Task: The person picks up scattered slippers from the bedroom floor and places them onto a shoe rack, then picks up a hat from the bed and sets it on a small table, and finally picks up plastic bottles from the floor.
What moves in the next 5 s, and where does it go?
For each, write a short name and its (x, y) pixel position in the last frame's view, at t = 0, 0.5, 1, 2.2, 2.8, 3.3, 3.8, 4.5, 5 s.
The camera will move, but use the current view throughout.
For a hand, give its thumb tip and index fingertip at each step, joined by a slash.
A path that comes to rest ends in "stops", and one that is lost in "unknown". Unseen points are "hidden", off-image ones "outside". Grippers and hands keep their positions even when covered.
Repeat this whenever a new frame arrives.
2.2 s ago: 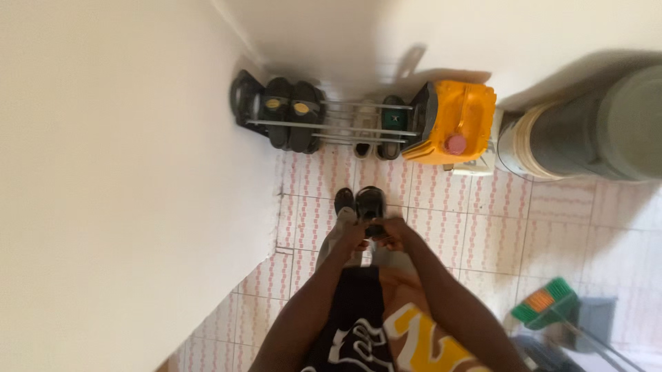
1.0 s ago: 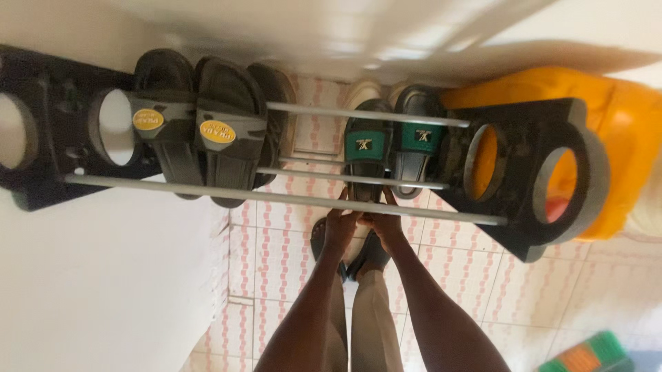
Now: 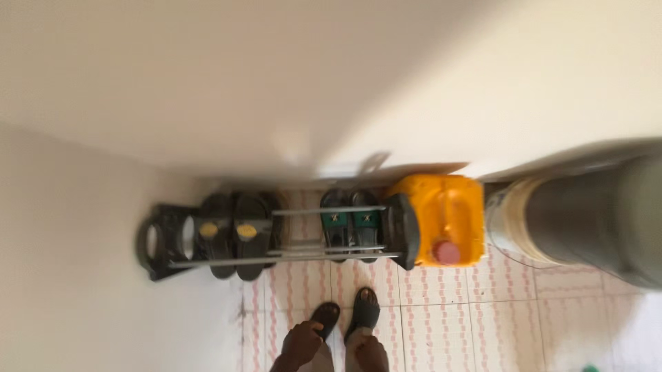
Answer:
left hand: (320, 339)/(319, 329) outside outside outside outside outside outside outside outside
right hand: (349, 337)/(346, 336) outside outside outside outside outside outside outside outside

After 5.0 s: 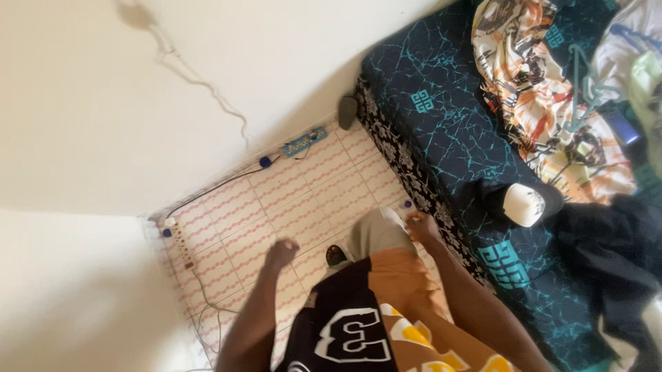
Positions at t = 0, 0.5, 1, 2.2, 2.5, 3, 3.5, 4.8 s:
black slipper with white lettering: (346, 112) (346, 112) (346, 112) (374, 124) (372, 123) (398, 145) (382, 256) outside
left hand: (301, 244)/(298, 242) (322, 144)/(319, 145) (357, 98)/(355, 91) (385, 86)/(383, 89) (385, 69)/(380, 76) (421, 87)/(416, 119) (382, 258)/(404, 254) outside
right hand: (405, 216)/(405, 215) (380, 122)/(381, 123) (376, 108)/(375, 113) (370, 116)/(394, 96) (381, 102)/(397, 93) (413, 113)/(412, 119) (392, 279)/(384, 276) outside

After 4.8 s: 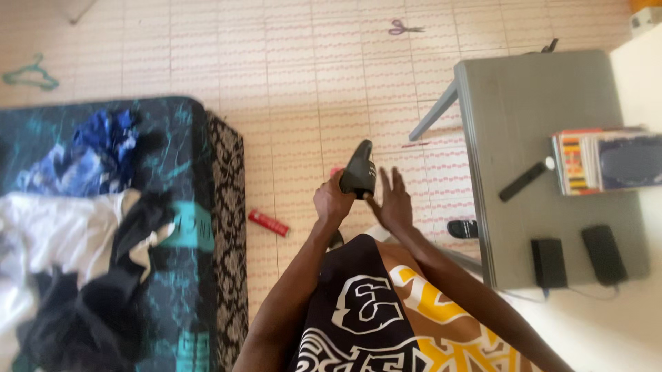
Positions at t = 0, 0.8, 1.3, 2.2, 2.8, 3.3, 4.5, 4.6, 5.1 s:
black slipper with white lettering: (359, 172) outside outside outside outside outside outside outside outside
left hand: (352, 192)/(343, 170) outside outside outside outside outside outside outside outside
right hand: (364, 195)/(384, 166) (439, 17)/(437, 29) outside outside outside outside outside outside outside

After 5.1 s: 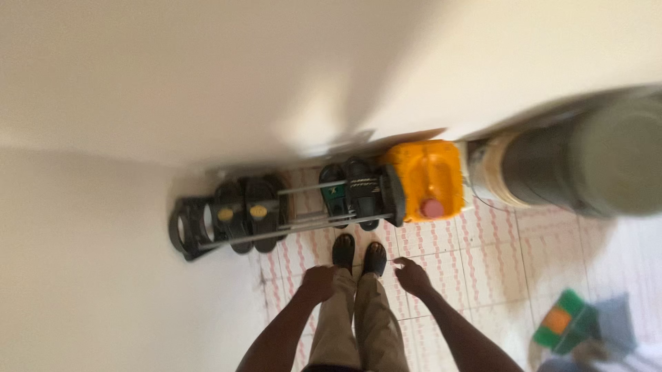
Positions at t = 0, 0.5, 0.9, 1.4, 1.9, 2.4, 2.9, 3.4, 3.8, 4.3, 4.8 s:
left hand: (331, 284)/(335, 269) (347, 303)/(344, 286) outside/(406, 360) outside outside outside outside outside outside outside outside
right hand: (396, 269)/(394, 259) (422, 351)/(424, 340) outside outside outside outside outside outside outside outside outside

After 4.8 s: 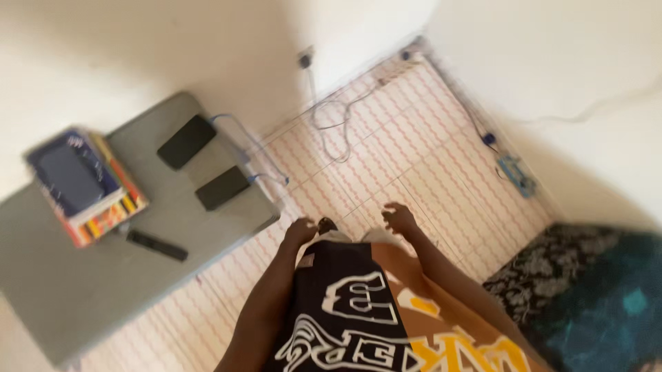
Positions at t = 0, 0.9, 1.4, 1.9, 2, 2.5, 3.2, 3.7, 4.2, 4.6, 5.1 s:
black slipper with white lettering: hidden (246, 175) (246, 175) (259, 180) (270, 179) (296, 181) (326, 238) (337, 340) outside outside outside
left hand: (320, 228)/(315, 222) (337, 177)/(333, 177) (323, 195)/(322, 197) (319, 199)/(316, 202) (317, 199)/(314, 202) (311, 189)/(305, 193) (345, 222)/(349, 229) (354, 300)/(360, 302) outside outside outside
right hand: (382, 210)/(384, 204) (318, 150)/(314, 147) (268, 172)/(264, 168) (270, 185)/(272, 178) (280, 183)/(279, 177) (302, 182)/(306, 182) (331, 223)/(311, 212) (310, 291)/(302, 279) (184, 368)/(188, 356) outside outside

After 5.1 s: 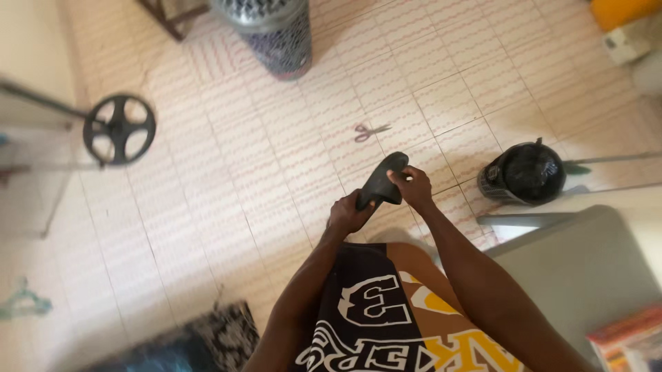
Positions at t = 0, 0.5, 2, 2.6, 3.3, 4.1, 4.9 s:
black slipper with white lettering: (383, 182) (433, 61) outside outside outside outside outside
left hand: (374, 204)/(364, 197) (424, 77)/(413, 71) outside outside outside outside outside
right hand: (389, 174)/(398, 182) (476, 102)/(468, 109) outside outside outside outside outside

